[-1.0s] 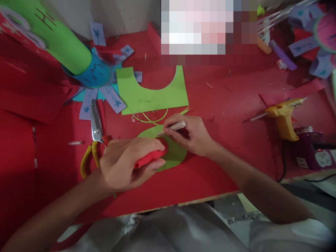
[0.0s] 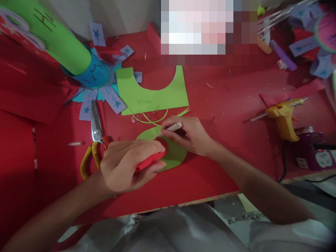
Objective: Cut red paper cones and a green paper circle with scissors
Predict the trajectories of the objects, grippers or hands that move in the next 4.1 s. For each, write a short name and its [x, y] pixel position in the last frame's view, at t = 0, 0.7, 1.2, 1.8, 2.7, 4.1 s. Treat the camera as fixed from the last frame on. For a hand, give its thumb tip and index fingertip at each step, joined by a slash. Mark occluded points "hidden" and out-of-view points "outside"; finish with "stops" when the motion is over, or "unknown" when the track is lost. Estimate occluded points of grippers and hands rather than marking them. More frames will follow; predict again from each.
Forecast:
red paper cone: [151, 160] [151, 161] [152, 160] [150, 149] [149, 142] [153, 142]
beige pen: [170, 130] [175, 127] [176, 125] [172, 128] [169, 129] [177, 130]
left hand: [163, 160]/[163, 152] [163, 163]/[162, 152] [165, 161]/[161, 152] [161, 161]/[158, 161] [162, 157]/[158, 156] [161, 158]/[157, 157]
right hand: [162, 133]/[163, 134] [166, 128]/[167, 130] [166, 127]/[167, 129] [165, 129]/[166, 131] [162, 132]/[164, 134] [170, 132]/[171, 134]

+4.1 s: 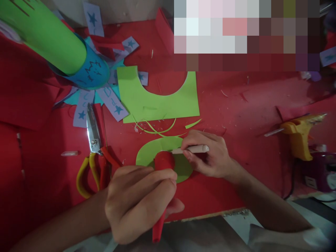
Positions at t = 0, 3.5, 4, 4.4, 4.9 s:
red paper cone: [164, 168] hidden [160, 187] [164, 189] [168, 187]
beige pen: [190, 150] [196, 170] [196, 177] [195, 179] [196, 183]
right hand: [182, 151]/[183, 154] [189, 172]/[186, 180] [184, 176]/[177, 179] [184, 177]/[177, 182] [184, 180]/[177, 183]

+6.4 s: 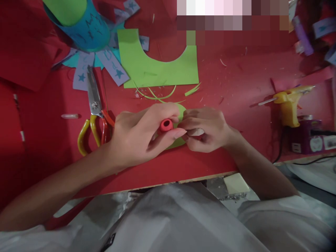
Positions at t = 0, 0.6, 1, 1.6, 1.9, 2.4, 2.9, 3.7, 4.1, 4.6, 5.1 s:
beige pen: [195, 132] [194, 132] [192, 134] [190, 142] [188, 146] [193, 161] [192, 156] [190, 148] [201, 148] [178, 157] [181, 155]
right hand: [183, 132]/[180, 136] [182, 132]/[177, 136] [181, 134]/[176, 138] [177, 139]/[176, 144] [177, 140]/[177, 146] [174, 149]/[177, 153] unknown

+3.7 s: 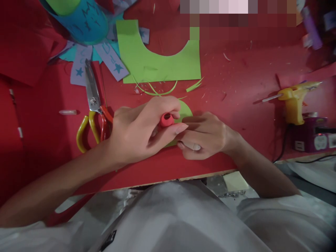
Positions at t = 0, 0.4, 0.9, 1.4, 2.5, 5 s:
red paper cone: [167, 120] [168, 120] [167, 121] [168, 120] [167, 119] [55, 82]
beige pen: [191, 146] [203, 145] [179, 154] [181, 152] [187, 153] [217, 102]
left hand: [187, 123]/[177, 120] [186, 124]/[177, 121] [184, 123]/[178, 121] [182, 124]/[179, 120] [184, 122]/[178, 121] [133, 111]/[152, 100]
right hand: [181, 138]/[185, 145] [179, 141]/[181, 142] [172, 143]/[175, 149] [171, 142]/[175, 148] [175, 141]/[179, 148] [206, 97]/[200, 97]

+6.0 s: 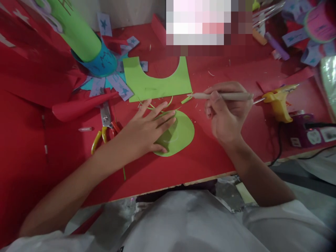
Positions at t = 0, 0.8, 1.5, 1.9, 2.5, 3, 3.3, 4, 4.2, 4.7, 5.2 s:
beige pen: [222, 96] [198, 112] [186, 119] [185, 119] [184, 120] [184, 123] [184, 124] [184, 124] [184, 124] [185, 126] [188, 125]
left hand: [166, 146]/[177, 120] [167, 138]/[171, 111] [166, 139]/[172, 111] [166, 139]/[170, 111] [166, 139]/[171, 112] [167, 140]/[172, 112] [167, 139]/[172, 112] [167, 138]/[171, 111] stops
right hand: [212, 92]/[206, 95] [187, 111]/[184, 111] [175, 121]/[178, 121] [174, 122]/[177, 122] [173, 123]/[176, 122] [173, 127]/[176, 125] [171, 127]/[175, 126] [172, 128]/[178, 127] [172, 128]/[178, 128] [174, 129]/[180, 130] [179, 128]/[183, 131]

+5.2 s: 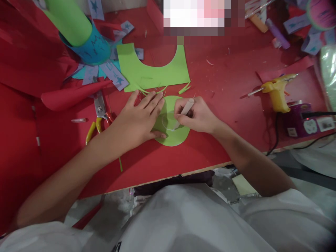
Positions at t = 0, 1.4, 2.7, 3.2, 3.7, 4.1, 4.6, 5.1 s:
green paper circle: [170, 121] [176, 123] [170, 88] [143, 56] [172, 95] [169, 93] [166, 84] hidden
beige pen: [184, 112] [233, 73] [183, 99] stops
left hand: [164, 130]/[167, 99] [162, 127]/[176, 110] [147, 71]/[150, 74] [140, 72]/[129, 56] [153, 72]/[151, 109] [160, 88]/[157, 84] [163, 96]/[153, 75] [60, 3]/outside
right hand: [175, 118]/[179, 121] [228, 60]/[211, 81] [188, 90]/[183, 85] [184, 96]/[191, 60] [199, 81]/[206, 112] [215, 78]/[189, 94] [191, 90]/[184, 88] [151, 136]/[138, 140]

